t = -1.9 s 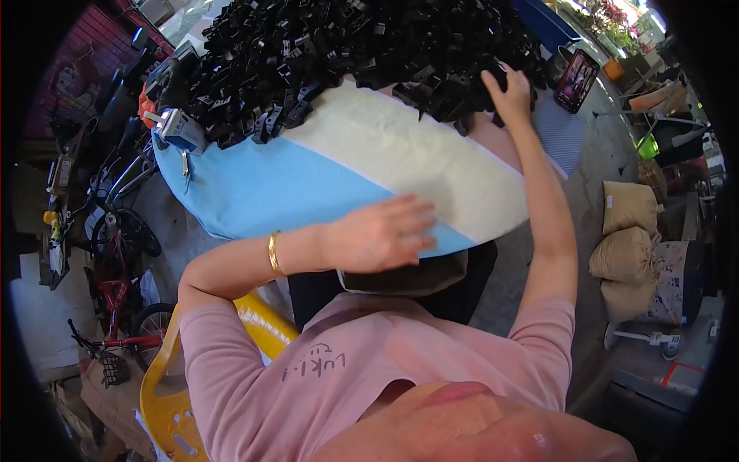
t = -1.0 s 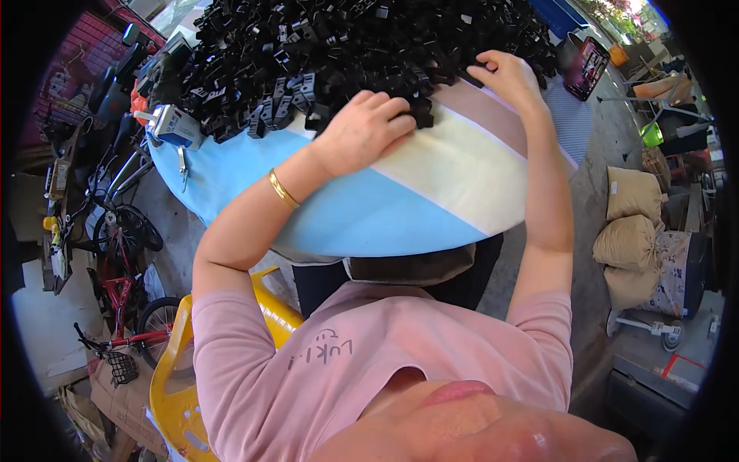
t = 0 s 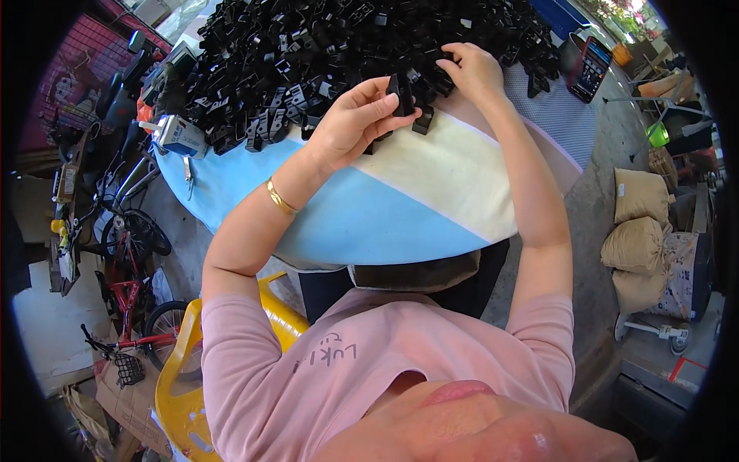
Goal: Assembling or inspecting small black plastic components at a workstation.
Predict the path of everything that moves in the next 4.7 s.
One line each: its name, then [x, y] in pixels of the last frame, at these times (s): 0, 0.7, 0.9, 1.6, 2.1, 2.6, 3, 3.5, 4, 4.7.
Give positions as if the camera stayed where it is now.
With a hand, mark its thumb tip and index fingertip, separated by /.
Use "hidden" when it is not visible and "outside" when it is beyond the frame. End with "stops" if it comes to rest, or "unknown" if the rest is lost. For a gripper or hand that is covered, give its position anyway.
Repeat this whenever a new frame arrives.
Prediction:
black plastic clip: [401, 95] [397, 104] [393, 116] [429, 193] [425, 235] stops
black plastic clip: [423, 119] [423, 119] [423, 119] [423, 119] [412, 98] [403, 104] [439, 179] [446, 212] stops
black plastic clip: hidden hidden hidden hidden hidden hidden hidden [393, 93] [390, 81] [401, 78]
black plastic insert: [443, 57] [410, 87] hidden hidden hidden hidden hidden hidden hidden hidden
black plastic insert: hidden hidden hidden [454, 60] [423, 81] hidden hidden hidden hidden hidden
black plastic insert: hidden hidden hidden hidden hidden hidden hidden [422, 79] [406, 82] hidden
left hand: [395, 98]/[405, 85] [411, 121]/[404, 86] [415, 134]/[408, 107] [433, 206]/[439, 179] [411, 93]/[410, 98] [400, 89]/[407, 110] [440, 192]/[442, 170] [395, 102]/[388, 83] [398, 95]/[389, 67] [400, 93]/[394, 67]
right hand: [442, 59]/[445, 44] [406, 103]/[417, 90] [405, 101]/[419, 103] [446, 60]/[453, 46] [433, 87]/[425, 69] [419, 109]/[414, 86] [465, 53]/[462, 39] [425, 86]/[424, 66] [412, 89]/[412, 64] [412, 97]/[411, 61]

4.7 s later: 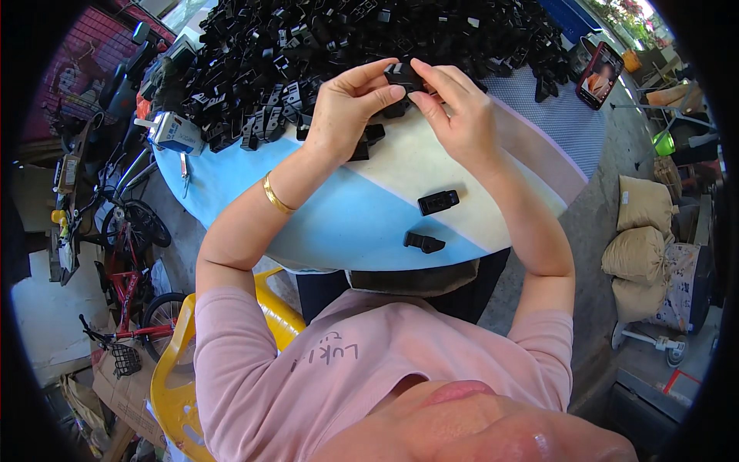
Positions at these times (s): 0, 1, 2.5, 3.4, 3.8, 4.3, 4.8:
black plastic clip: [403, 77] [422, 222] stops
black plastic clip: hidden hidden [404, 77] [436, 173] [437, 187] stops
black plastic clip: hidden hidden hidden hidden [376, 133] [400, 108] [370, 96]
black plastic insert: hidden hidden hidden hidden hidden [450, 48] [399, 81]
left hand: [402, 93]/[398, 65] [408, 119]/[405, 92] [395, 86]/[396, 67] [436, 184]/[449, 149] [375, 155]/[375, 128] [403, 120]/[400, 98] [363, 68]/[384, 69]
right hand: [415, 97]/[415, 60] [436, 61]/[443, 46] [413, 85]/[418, 58] [464, 48]/[464, 35] [422, 65]/[422, 45] [454, 57]/[451, 39] [404, 90]/[404, 72]

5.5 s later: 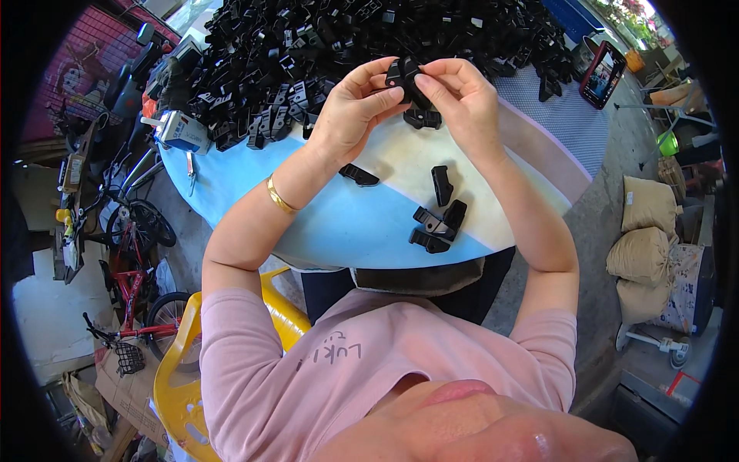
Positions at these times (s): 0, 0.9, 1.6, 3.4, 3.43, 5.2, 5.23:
black plastic clip: [401, 79] [404, 105] [427, 200] stops
black plastic clip: [423, 118] [423, 118] [419, 110] [425, 172] [425, 172] hidden hidden
black plastic clip: [359, 174] [359, 174] [359, 174] [392, 139] [395, 126] [432, 203] [432, 203]
left hand: [400, 91]/[399, 62] [419, 119]/[430, 88] [414, 119]/[417, 99] [385, 162]/[392, 140] [395, 151]/[397, 130] [439, 209]/[456, 169] [438, 217]/[456, 179]
right hand: [419, 81]/[425, 71] [463, 52]/[469, 35] [436, 66]/[437, 48] [431, 66]/[432, 53] [431, 68]/[431, 54] [444, 39]/[433, 18] [440, 41]/[424, 19]

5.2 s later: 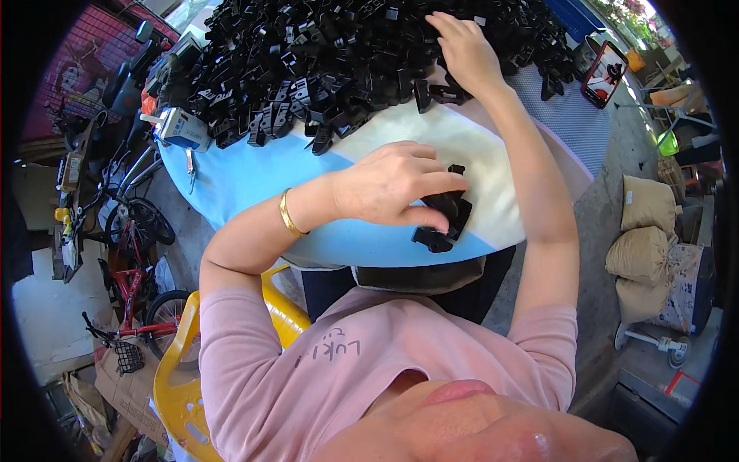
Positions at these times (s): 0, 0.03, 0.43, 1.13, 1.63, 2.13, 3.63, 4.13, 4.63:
black plastic clip: [436, 202] [436, 202] [431, 179] [431, 179] [431, 179] [431, 179] hidden hidden hidden
black plastic clip: hidden hidden hidden [397, 82] [386, 82] [420, 146] [384, 189] stops
black plastic clip: hidden hidden hidden hidden hidden hidden [396, 80] [394, 84] [405, 110]
black plastic insert: hidden hidden hidden hidden hidden [457, 77] [422, 75] hidden hidden
left hand: [443, 208]/[461, 168] [442, 216]/[460, 178] [417, 120]/[434, 96] [387, 71]/[398, 64] [397, 81]/[398, 64] [434, 162]/[436, 132] [404, 88]/[403, 69] [406, 99]/[398, 66] [420, 128]/[431, 90]
right hand: [448, 37]/[437, 16] [444, 39]/[428, 17] [442, 39]/[432, 17] [409, 91]/[406, 60] [396, 98]/[398, 70] [461, 75]/[464, 61] [437, 59]/[423, 61] [416, 74]/[418, 87] [472, 34]/[471, 30]

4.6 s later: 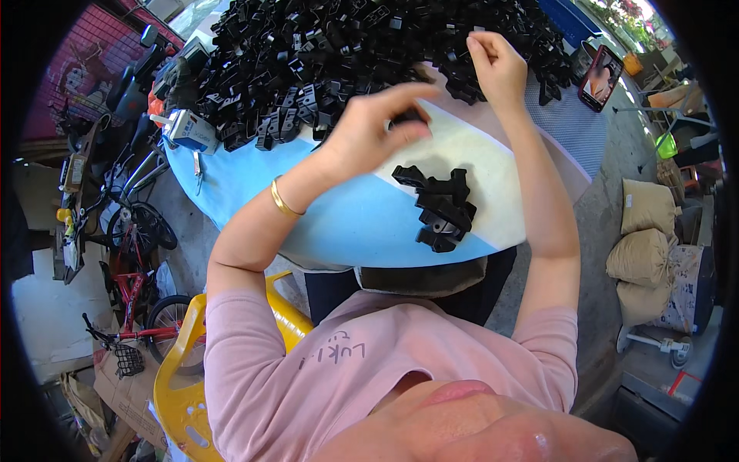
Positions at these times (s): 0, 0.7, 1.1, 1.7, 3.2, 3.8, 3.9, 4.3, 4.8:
black plastic clip: [406, 115] [413, 179] stops
black plastic clip: hidden [406, 110] [418, 108] [391, 79] [423, 155] stops
black plastic clip: hidden hidden hidden hidden hidden [414, 115] [412, 115] [390, 90] [390, 82]
black plastic insert: hidden [427, 51] [415, 71] [410, 72] hidden hidden hidden hidden hidden
black plastic insert: hidden hidden hidden hidden hidden hidden [414, 44] [406, 72] [414, 82]
left hand: [421, 133]/[431, 96] [398, 124]/[404, 108] [402, 121]/[415, 106] [372, 73]/[391, 67] [429, 137]/[421, 119] [417, 111]/[419, 103] [417, 112]/[418, 105] [391, 85]/[398, 86] [395, 89]/[398, 70]
right hand: [470, 42]/[469, 38] [425, 65]/[431, 50] [416, 81]/[414, 69] [416, 86]/[414, 60] [436, 103]/[440, 80] [417, 49]/[418, 36] [412, 50]/[416, 39] [420, 61]/[407, 56] [418, 98]/[413, 71]

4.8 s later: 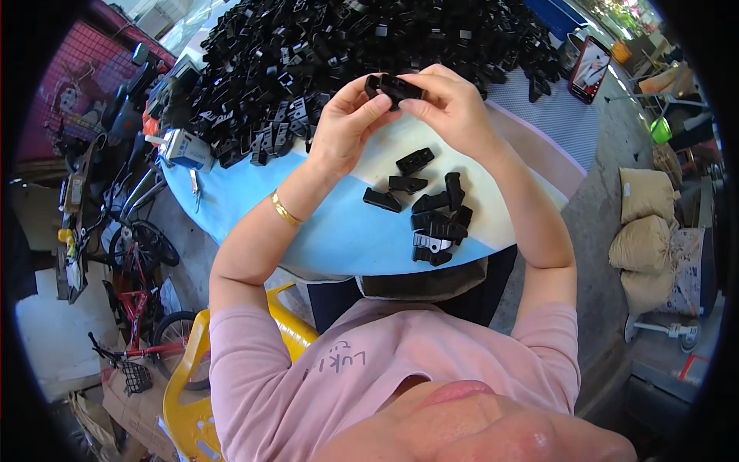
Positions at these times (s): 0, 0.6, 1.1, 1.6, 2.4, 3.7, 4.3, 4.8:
black plastic clip: [379, 90] [377, 101] [426, 169] [436, 191] stops
black plastic clip: hidden hidden hidden hidden [380, 99] [422, 167] [431, 157] [431, 157]
black plastic insert: hidden hidden hidden [422, 53] [390, 95] hidden hidden hidden
left hand: [384, 97]/[385, 78] [393, 106]/[389, 85] [435, 183]/[442, 142] [395, 126]/[383, 104] [367, 85]/[382, 90] [436, 185]/[437, 157] [378, 105]/[383, 92] [355, 81]/[379, 91]
right hand: [407, 104]/[400, 78] [393, 119]/[397, 100] [442, 39]/[453, 32] [430, 63]/[431, 44] [407, 100]/[391, 82] [367, 66]/[386, 46] [400, 75]/[393, 60] [404, 92]/[396, 62]

